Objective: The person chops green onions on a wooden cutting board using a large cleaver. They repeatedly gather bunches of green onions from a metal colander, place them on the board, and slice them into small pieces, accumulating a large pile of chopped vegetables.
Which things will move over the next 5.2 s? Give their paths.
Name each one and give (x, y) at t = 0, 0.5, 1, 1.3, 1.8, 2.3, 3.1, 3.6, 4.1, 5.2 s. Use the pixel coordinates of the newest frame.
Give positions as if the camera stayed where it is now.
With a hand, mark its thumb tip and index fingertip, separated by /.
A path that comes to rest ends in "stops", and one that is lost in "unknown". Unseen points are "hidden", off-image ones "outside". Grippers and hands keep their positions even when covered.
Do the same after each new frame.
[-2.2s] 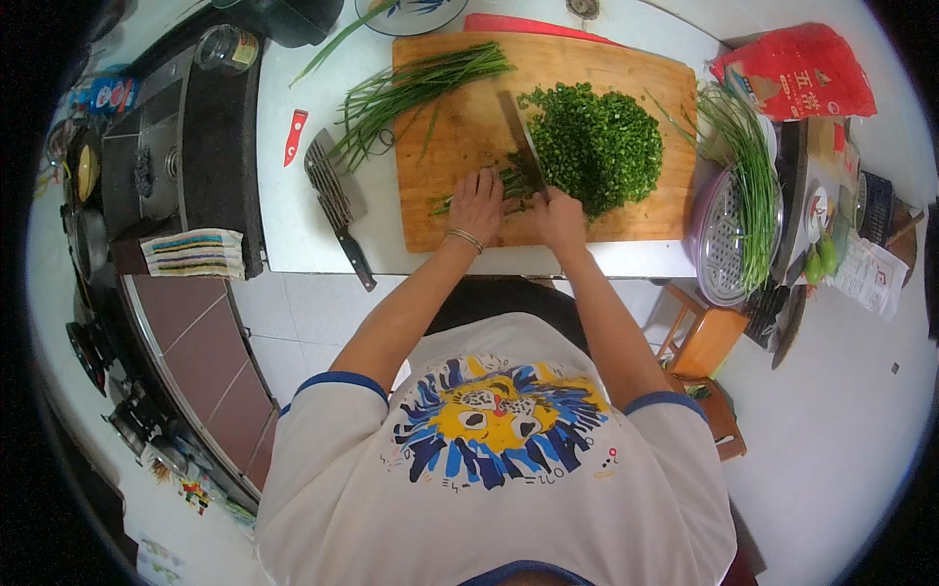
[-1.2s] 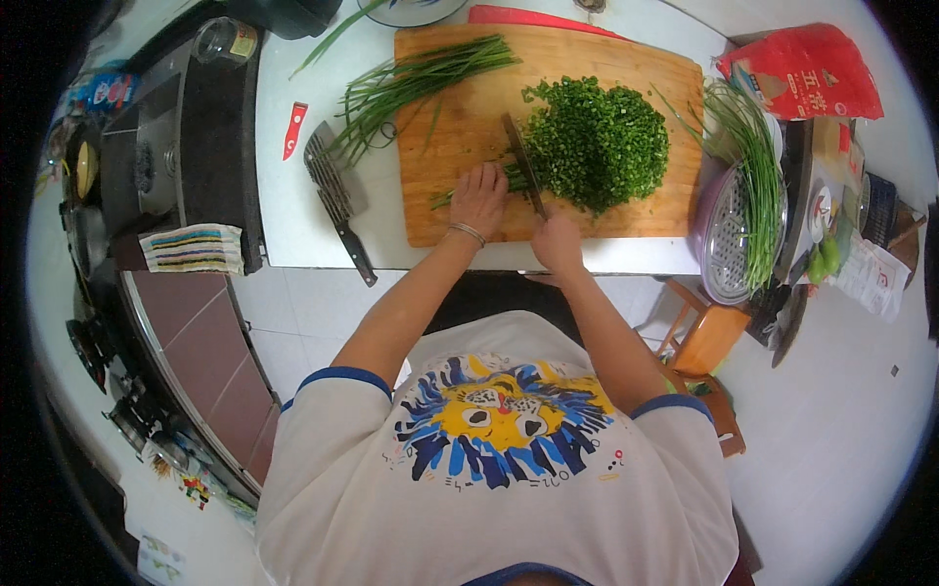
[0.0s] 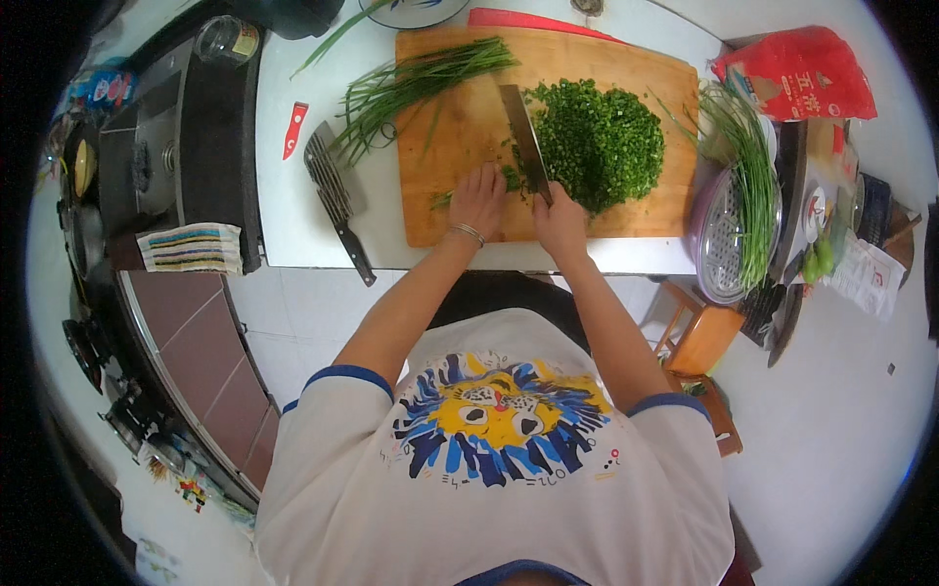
large cleaver: (527, 142) (505, 161) (525, 155) (515, 167) (509, 135) (523, 165) (519, 171) (503, 160) (514, 171) (495, 163)
left hand: (496, 195)/(494, 172) (496, 199)/(495, 180) (515, 194)/(499, 168) (511, 194)/(497, 168) (504, 197)/(497, 173) (513, 195)/(501, 167) (499, 207)/(504, 197) (498, 208)/(503, 197) (499, 203)/(506, 192) (496, 209)/(501, 199)
right hand: (536, 200)/(542, 200) (522, 214)/(528, 208) (542, 209)/(549, 209) (534, 219)/(540, 218) (531, 193)/(534, 187) (539, 217)/(544, 217) (539, 221)/(544, 224) (529, 215)/(533, 211) (538, 223)/(542, 219) (522, 222)/(529, 216)

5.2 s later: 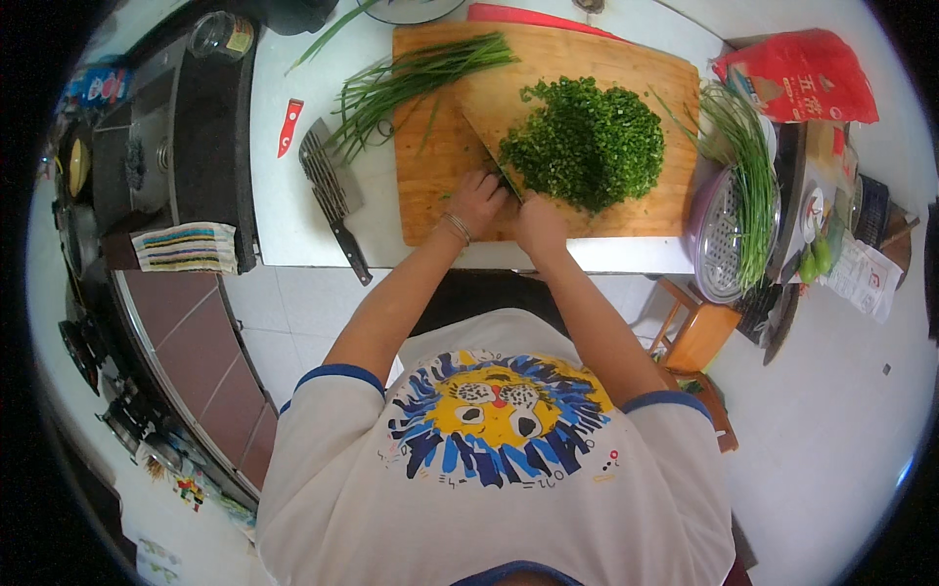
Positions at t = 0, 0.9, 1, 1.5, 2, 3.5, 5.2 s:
large cleaver: (493, 157) (525, 153) (529, 160) (520, 166) (529, 150) (498, 148) (505, 164)
short bunch of green onions: (494, 177) (514, 172) (516, 173) (509, 175) (512, 173) (506, 179) (503, 180)
left hand: (494, 203)/(500, 193) (506, 191)/(517, 178) (507, 190)/(515, 179) (504, 197)/(510, 188) (505, 194)/(512, 185) (498, 200)/(503, 192) (493, 205)/(500, 194)
right hand: (521, 217)/(528, 210) (547, 206)/(554, 208) (547, 211)/(554, 214) (541, 223)/(544, 220) (544, 202)/(552, 201) (530, 203)/(534, 198) (532, 223)/(534, 217)

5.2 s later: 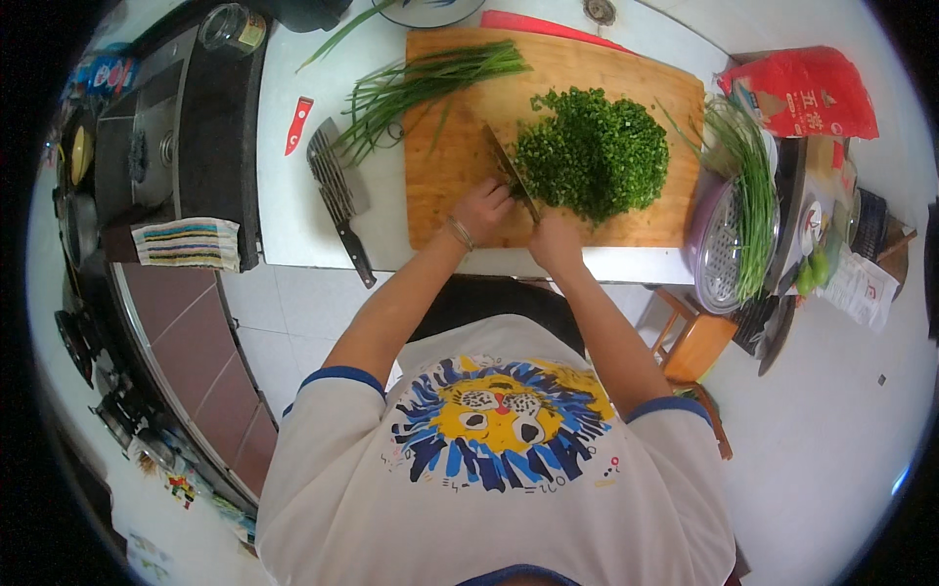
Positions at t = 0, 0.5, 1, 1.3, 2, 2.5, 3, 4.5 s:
large cleaver: (512, 171) (513, 169) (498, 163) (505, 166) (523, 176) (508, 155) (519, 172) (499, 151)
right hand: (537, 230)/(539, 224) (538, 223)/(541, 223) (524, 217)/(528, 212) (534, 225)/(537, 220) (551, 230)/(554, 230) (538, 215)/(541, 207) (543, 225)/(549, 225) (526, 209)/(529, 204)

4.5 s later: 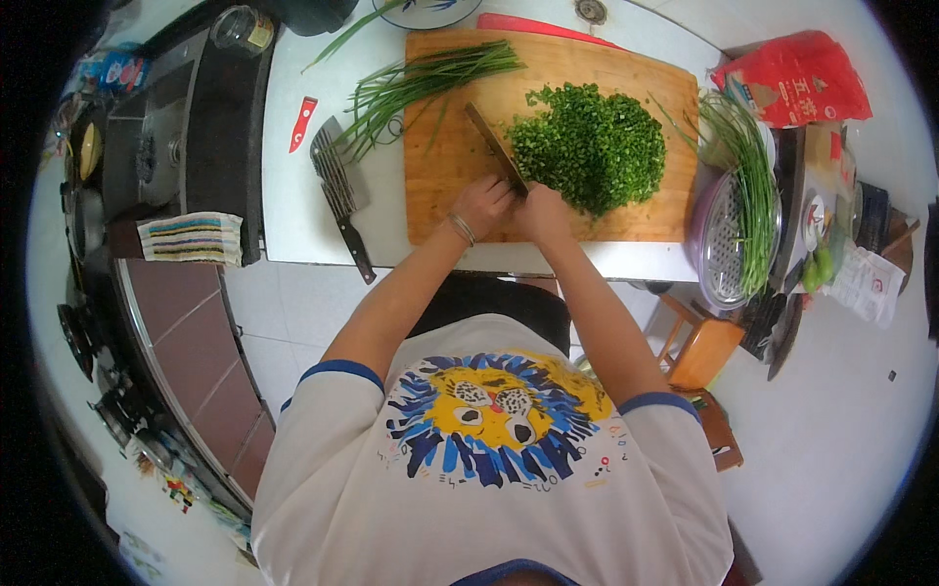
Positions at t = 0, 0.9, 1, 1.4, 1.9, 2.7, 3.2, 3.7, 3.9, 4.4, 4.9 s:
large cleaver: (497, 149) (507, 169) (501, 150) (511, 175) (492, 151) (504, 172) (507, 154) (502, 171) (491, 163) (527, 164) (515, 175)
right hand: (525, 206)/(528, 202) (530, 220)/(534, 220) (525, 205)/(529, 204) (534, 226)/(538, 229) (523, 214)/(528, 212) (533, 226)/(536, 224) (534, 209)/(538, 207) (534, 226)/(537, 225) (526, 218)/(528, 216) (548, 221)/(549, 216) (542, 232)/(543, 231)

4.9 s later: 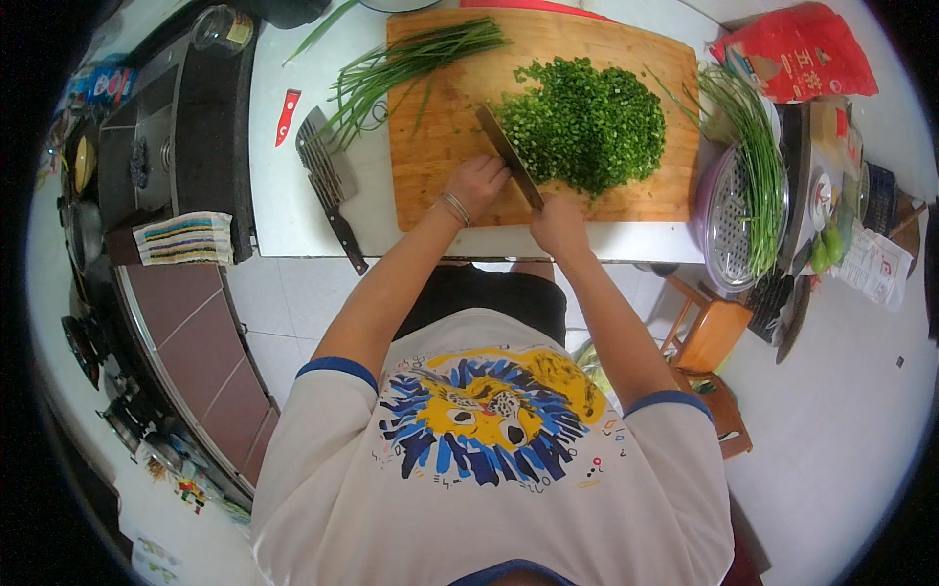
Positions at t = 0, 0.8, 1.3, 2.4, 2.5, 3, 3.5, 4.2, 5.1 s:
large cleaver: (509, 155) (515, 136) (500, 147) (508, 122) (511, 133) (500, 147) (522, 139) (506, 146) (526, 123)
long bunch of green onions: (411, 59) (411, 59) (411, 59) (411, 59) (411, 59) (411, 59) (411, 59) (413, 60) (416, 85)
left hand: (497, 181)/(505, 170) (494, 189)/(505, 178) (493, 188)/(503, 179) (495, 193)/(505, 185) (497, 194)/(505, 185) (497, 192)/(505, 183) (477, 203)/(491, 186) (459, 61)/(454, 16) (443, 77)/(459, 52)
right hand: (540, 214)/(541, 213) (545, 194)/(548, 192) (530, 209)/(535, 205) (530, 182)/(532, 180) (535, 191)/(538, 189) (526, 208)/(530, 206) (537, 199)/(544, 201) (528, 201)/(534, 204) (530, 177)/(538, 185)

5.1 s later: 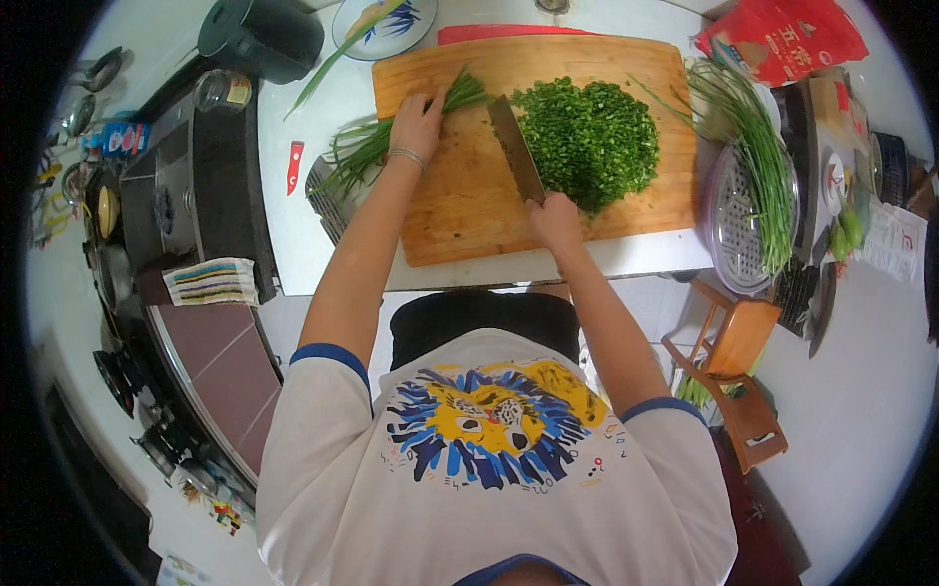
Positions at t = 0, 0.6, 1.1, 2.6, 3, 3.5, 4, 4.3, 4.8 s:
large cleaver: (516, 149) (539, 137) (531, 146) (520, 131) (526, 156) (520, 121) (520, 163) (506, 130) (518, 166)
long bunch of green onions: (408, 126) (440, 197) (441, 205) stops
left hand: (432, 115)/(443, 89) (469, 194)/(483, 168) (498, 197)/(511, 168) (507, 193)/(513, 172) stops
right hand: (526, 203)/(537, 209) (550, 190)/(559, 197) (549, 196)/(558, 205) (540, 189)/(546, 193) (543, 212)/(551, 214) (533, 181)/(543, 183) (540, 217)/(547, 216) (531, 189)/(536, 185) (539, 218)/(545, 216)

